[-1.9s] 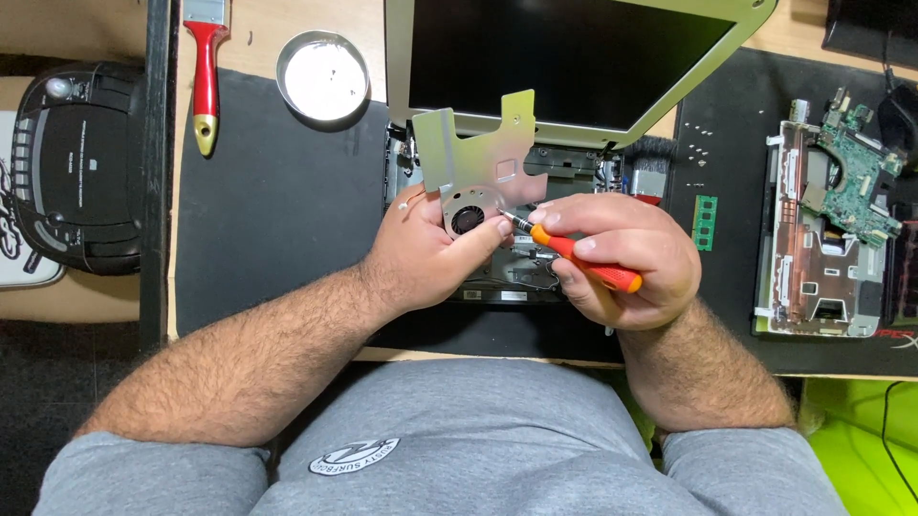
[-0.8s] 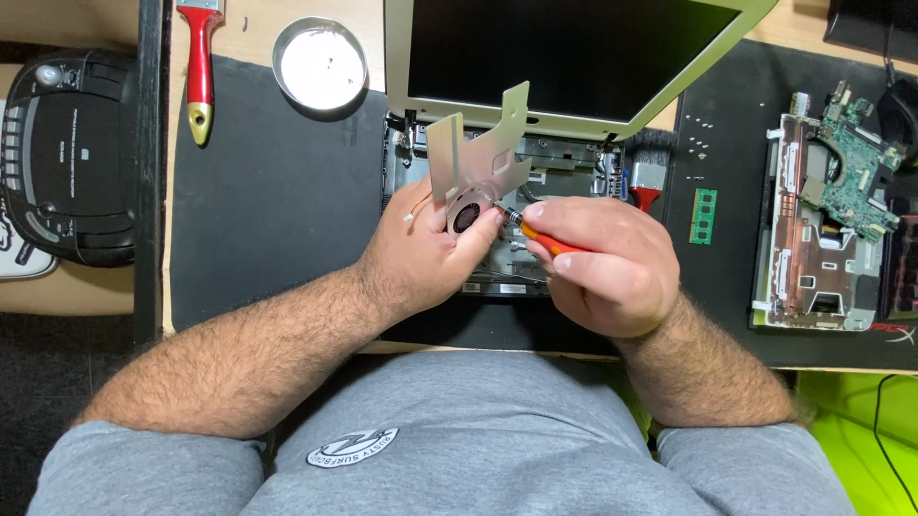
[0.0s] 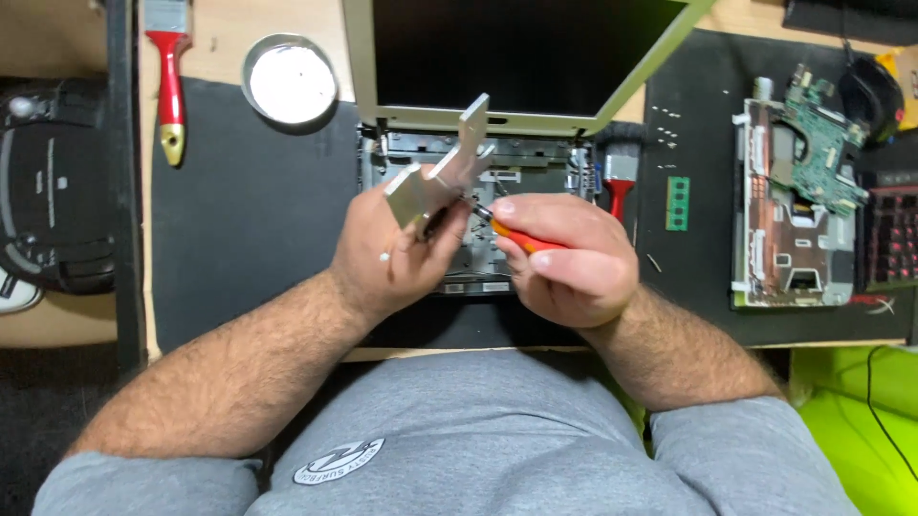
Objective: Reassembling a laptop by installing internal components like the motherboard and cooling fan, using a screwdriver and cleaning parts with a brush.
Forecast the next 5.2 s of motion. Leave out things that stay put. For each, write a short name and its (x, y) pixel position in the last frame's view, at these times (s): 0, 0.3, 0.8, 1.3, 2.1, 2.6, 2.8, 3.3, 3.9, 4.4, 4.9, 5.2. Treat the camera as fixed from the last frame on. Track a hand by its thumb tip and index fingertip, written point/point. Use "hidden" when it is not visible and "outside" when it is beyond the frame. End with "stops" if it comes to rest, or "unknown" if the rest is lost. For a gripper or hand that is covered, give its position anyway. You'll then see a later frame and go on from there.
metal heatsink plate with cooling fan: (445, 175) (458, 178) (505, 213) (514, 212) (517, 268) (536, 247) (497, 259) (463, 206) (450, 156) (476, 175) (466, 152) (478, 155)
red and orange screwdriver: (524, 241) (686, 213) (752, 178) (711, 190) (711, 208) stops
small metal screwdriver bit: (472, 204) (602, 172) (734, 139) (711, 157) stops
left hand: (473, 201)/(457, 198) (473, 219)/(458, 224) (483, 227)/(500, 209) (491, 239)/(490, 226) (497, 248)/(507, 250) (433, 243)/(449, 167) (460, 232)/(474, 216) (407, 159)/(402, 139) (381, 124)/(372, 109) (419, 149)/(420, 137) (408, 133)/(405, 118) (414, 150)/(406, 128)
right hand: (498, 250)/(523, 261) (674, 239)/(726, 247) (757, 197)/(749, 197) (708, 201)/(712, 202) (517, 328)/(535, 274) (567, 303)/(552, 259) (532, 291)/(521, 269) (540, 153)/(529, 162) (522, 188)/(511, 150) (495, 229)/(547, 95) (539, 153)/(557, 117) (526, 162)/(567, 85)

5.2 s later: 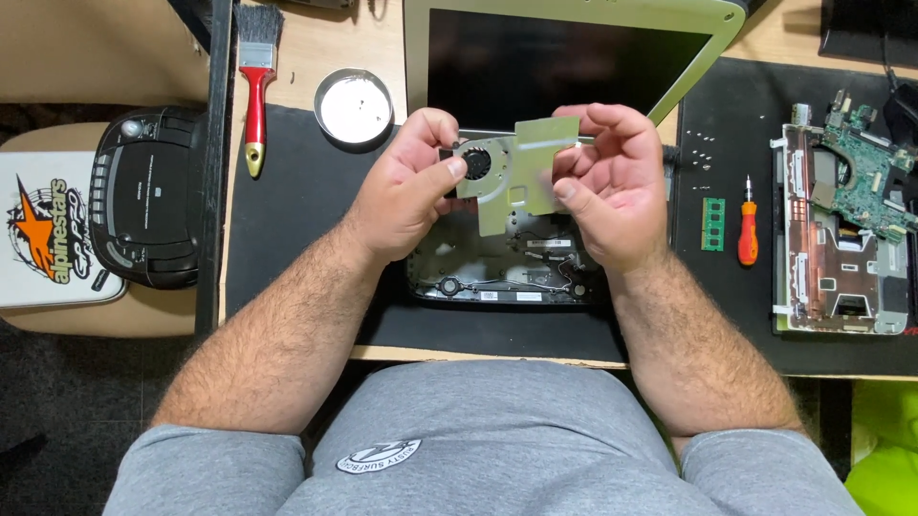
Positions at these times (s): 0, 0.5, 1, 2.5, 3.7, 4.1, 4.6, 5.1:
metal heatsink plate with cooling fan: (516, 171) (503, 211) (480, 221) (470, 225) (457, 223) (453, 222) (465, 224) (474, 223)
left hand: (458, 166)/(452, 147) (458, 201)/(448, 200) (422, 201)/(414, 217) (431, 261)/(437, 223) (403, 263)/(395, 209) (424, 259)/(423, 210) (437, 257)/(438, 216) (445, 250)/(439, 213)
right hand: (560, 177)/(599, 108) (538, 223)/(544, 216) (532, 197)/(524, 180) (497, 239)/(495, 235) (487, 262)/(469, 213) (485, 273)/(467, 224) (521, 210)/(513, 197) (533, 217)/(533, 207)

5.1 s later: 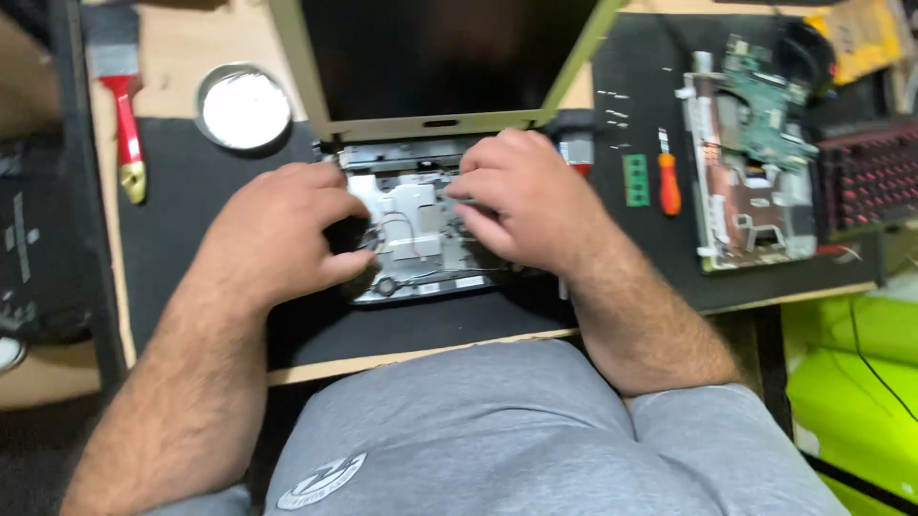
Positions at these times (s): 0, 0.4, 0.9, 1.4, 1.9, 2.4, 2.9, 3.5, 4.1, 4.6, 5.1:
metal heatsink plate with cooling fan: (399, 222) (398, 229) (399, 236) (392, 230) (392, 233) (391, 237) (394, 235) (403, 236) (378, 242) stops
red and orange screwdriver: (668, 181) (668, 181) (661, 161) hidden hidden hidden hidden hidden hidden hidden hidden
small metal screwdriver bit: (618, 236) (618, 236) (618, 236) (618, 236) (618, 236) (618, 236) (618, 236) (615, 242) (504, 280) (498, 276) hidden
left hand: (374, 256)/(361, 218) (371, 250)/(354, 205) (374, 237)/(358, 211) (373, 232)/(366, 212) (376, 233)/(368, 211) (375, 227)/(368, 208) (376, 227)/(370, 210) (396, 244)/(390, 227) (502, 285)/(506, 275) (491, 264)/(488, 260) (495, 274)/(492, 275)
right hand: (457, 206)/(456, 196) (720, 175)/(717, 155) (661, 175)/(668, 156) (658, 136)/(665, 141) (692, 152)/(692, 155) (683, 173)/(683, 177) (670, 194)/(670, 193) (618, 246)/(619, 245) (512, 282)/(504, 279) (512, 292)/(515, 188) (498, 303)/(493, 200)

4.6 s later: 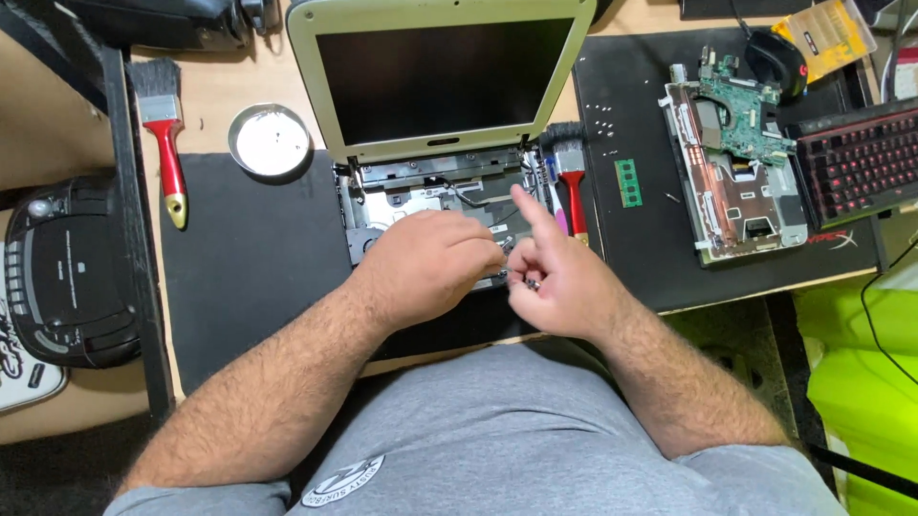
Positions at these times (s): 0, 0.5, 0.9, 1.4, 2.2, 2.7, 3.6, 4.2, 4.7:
red and orange screwdriver: hidden hidden hidden hidden (669, 137) (645, 142) (497, 131) (482, 151) (491, 160)
small metal screwdriver bit: (503, 272) hidden hidden hidden (613, 137) (605, 156) (428, 180) (425, 192) (428, 197)
left hand: (497, 262)/(494, 258) (501, 270)/(498, 272) (497, 267)/(497, 268) (507, 285)/(500, 287) (447, 214)/(449, 210) (409, 201)/(419, 205) (414, 215)/(414, 177) (413, 192)/(417, 180) (412, 198)/(416, 196)
right hand: (517, 289)/(516, 193) (505, 300)/(496, 205) (504, 301)/(491, 212) (496, 309)/(481, 225) (671, 133)/(699, 111) (646, 136)/(664, 117) (520, 117)/(518, 89) (505, 138)/(507, 109) (514, 154)/(522, 118)

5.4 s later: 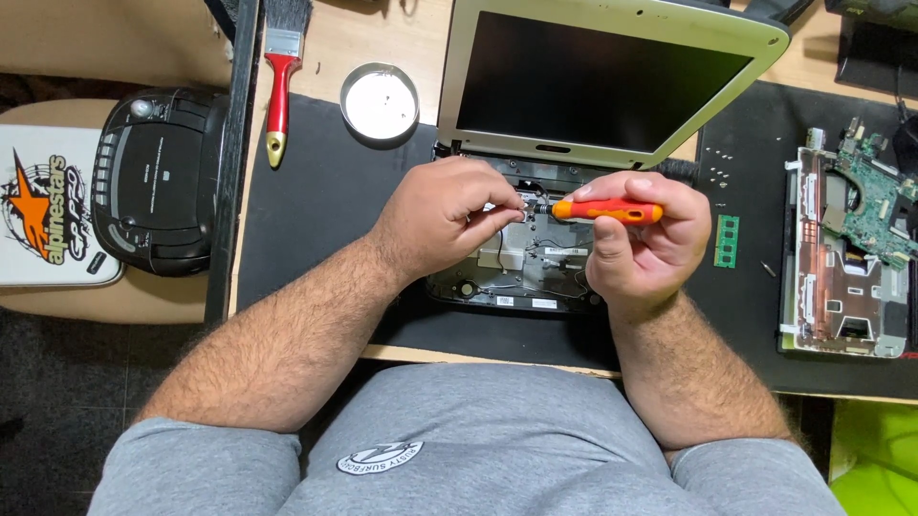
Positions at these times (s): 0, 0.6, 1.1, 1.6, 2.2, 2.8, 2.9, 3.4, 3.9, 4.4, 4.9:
red and orange screwdriver: (595, 211) (576, 220) (574, 202) (546, 204) (535, 205) (559, 199) (562, 199) (565, 202) (569, 204) (563, 210) (548, 198)
left hand: (520, 204)/(523, 208) (519, 214)/(524, 215) (486, 192)/(492, 184) (492, 217)/(483, 209) (491, 219)/(486, 211) (508, 224)/(509, 199) (515, 222)/(515, 204) (518, 218)/(519, 203) (513, 215)/(510, 215) (513, 216)/(509, 216) (494, 215)/(490, 203)
right hand: (604, 221)/(637, 188) (568, 234)/(611, 212) (563, 209)/(599, 174) (534, 205)/(541, 180) (525, 205)/(525, 181) (559, 206)/(584, 171) (569, 207)/(596, 170) (571, 209)/(603, 173) (573, 212)/(606, 175) (561, 219)/(589, 190) (537, 201)/(545, 172)

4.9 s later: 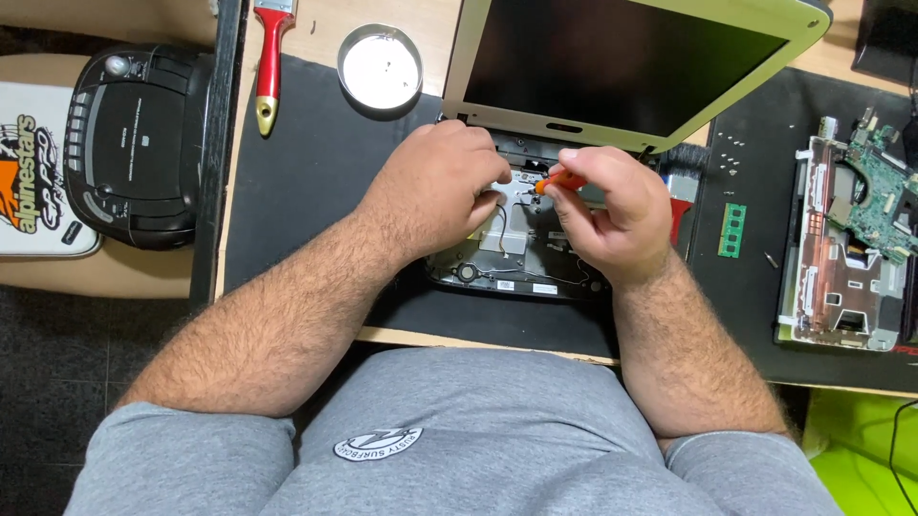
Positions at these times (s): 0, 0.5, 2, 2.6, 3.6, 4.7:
right hand: (547, 183)/(558, 152) (540, 182)/(546, 155) (536, 182)/(553, 175) (533, 181)/(553, 174) (532, 183)/(547, 181) (526, 187)/(541, 183)

